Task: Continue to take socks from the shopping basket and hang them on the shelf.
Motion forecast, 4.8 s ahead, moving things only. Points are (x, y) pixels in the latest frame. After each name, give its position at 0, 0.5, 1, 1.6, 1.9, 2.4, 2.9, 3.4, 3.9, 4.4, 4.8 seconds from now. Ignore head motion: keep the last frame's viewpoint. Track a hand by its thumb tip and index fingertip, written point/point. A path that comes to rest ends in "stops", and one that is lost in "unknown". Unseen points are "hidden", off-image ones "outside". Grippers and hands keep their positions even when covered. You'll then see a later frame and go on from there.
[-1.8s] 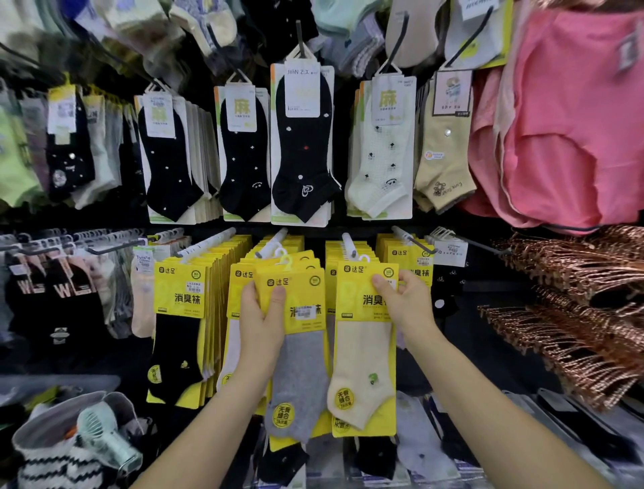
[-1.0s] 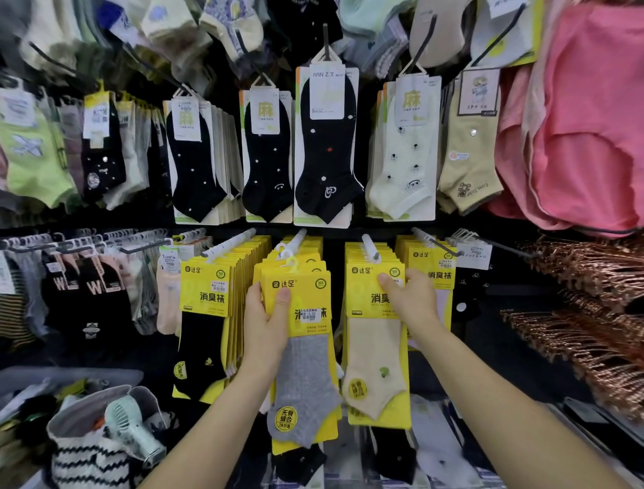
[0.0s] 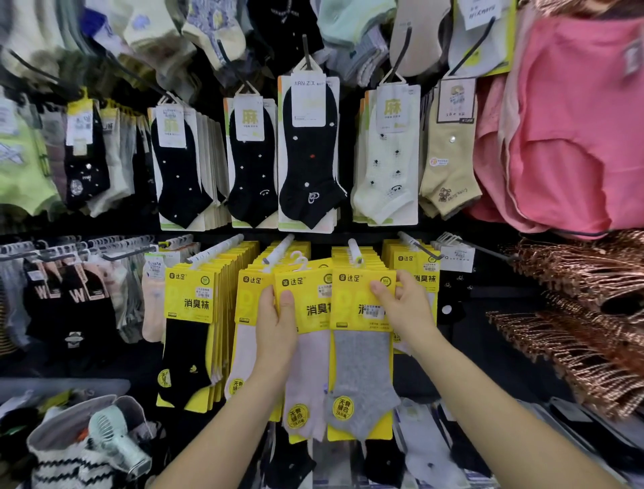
gray socks on yellow card: (361, 355) (360, 350) (366, 359) (371, 344) hidden hidden hidden hidden hidden hidden hidden
lilac socks on yellow card: (309, 355) (290, 364) (289, 365) (320, 365) (372, 361) (362, 357) (380, 351) hidden hidden hidden hidden
pale blue socks on yellow card: hidden hidden hidden hidden (321, 350) (280, 356) (341, 362) (366, 354) (368, 341) (361, 339) (360, 338)
left hand: (283, 290)/(293, 293) (264, 301)/(272, 292) (263, 297)/(273, 291) (308, 296)/(307, 289) (302, 296)/(286, 280) (267, 303)/(266, 292) (332, 302)/(337, 296) (352, 295)/(339, 276) (357, 282)/(332, 259) (347, 279)/(332, 260) (334, 275)/(349, 265)
right hand: (371, 276)/(378, 275) (371, 273)/(379, 283) (373, 274)/(378, 287) (365, 281)/(375, 294) (392, 278)/(391, 290) (377, 276)/(380, 292) (368, 269)/(369, 282) (367, 257)/(370, 269) (362, 288)/(370, 271) (355, 295)/(373, 268) (364, 284)/(365, 277)

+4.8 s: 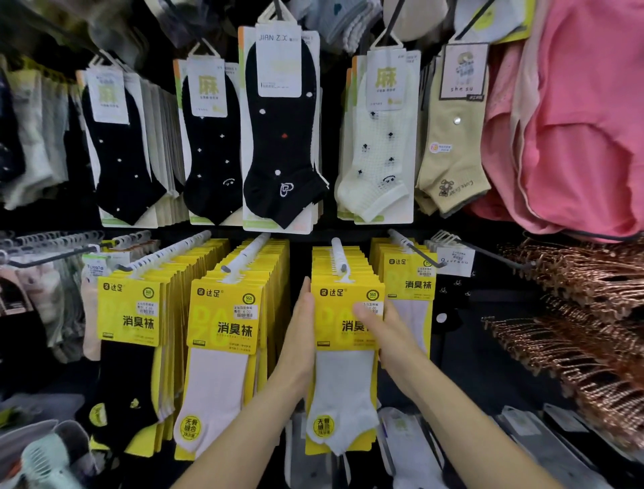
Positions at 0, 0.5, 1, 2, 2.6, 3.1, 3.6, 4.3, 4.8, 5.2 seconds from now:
left hand: (313, 285)/(332, 272) (306, 239)/(324, 246) (314, 244)/(331, 247) (306, 301)/(338, 313) (304, 306)/(337, 325) (314, 319)/(339, 335) (321, 305)/(304, 282) (293, 322)/(285, 284) (226, 322)/(230, 309) (221, 323)/(240, 327)
right hand: (350, 299)/(351, 285) (376, 248)/(350, 257) (370, 245)/(362, 244) (373, 300)/(352, 317) (367, 313)/(347, 334) (360, 329)/(351, 345) (366, 298)/(367, 277) (359, 315)/(385, 276) (234, 333)/(261, 298) (232, 337)/(259, 316)

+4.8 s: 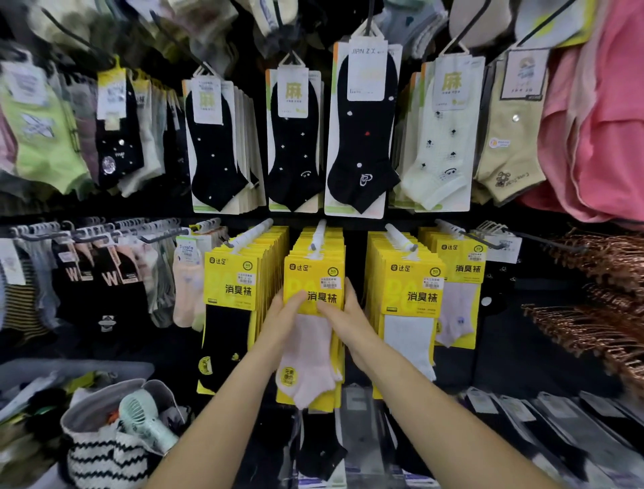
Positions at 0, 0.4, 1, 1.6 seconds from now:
left hand: (307, 293)/(308, 283) (303, 293)/(313, 300) (296, 318)/(302, 320) (213, 307)/(219, 299)
right hand: (316, 302)/(333, 274) (315, 305)/(330, 290) (326, 344)/(350, 318) (242, 346)/(268, 322)

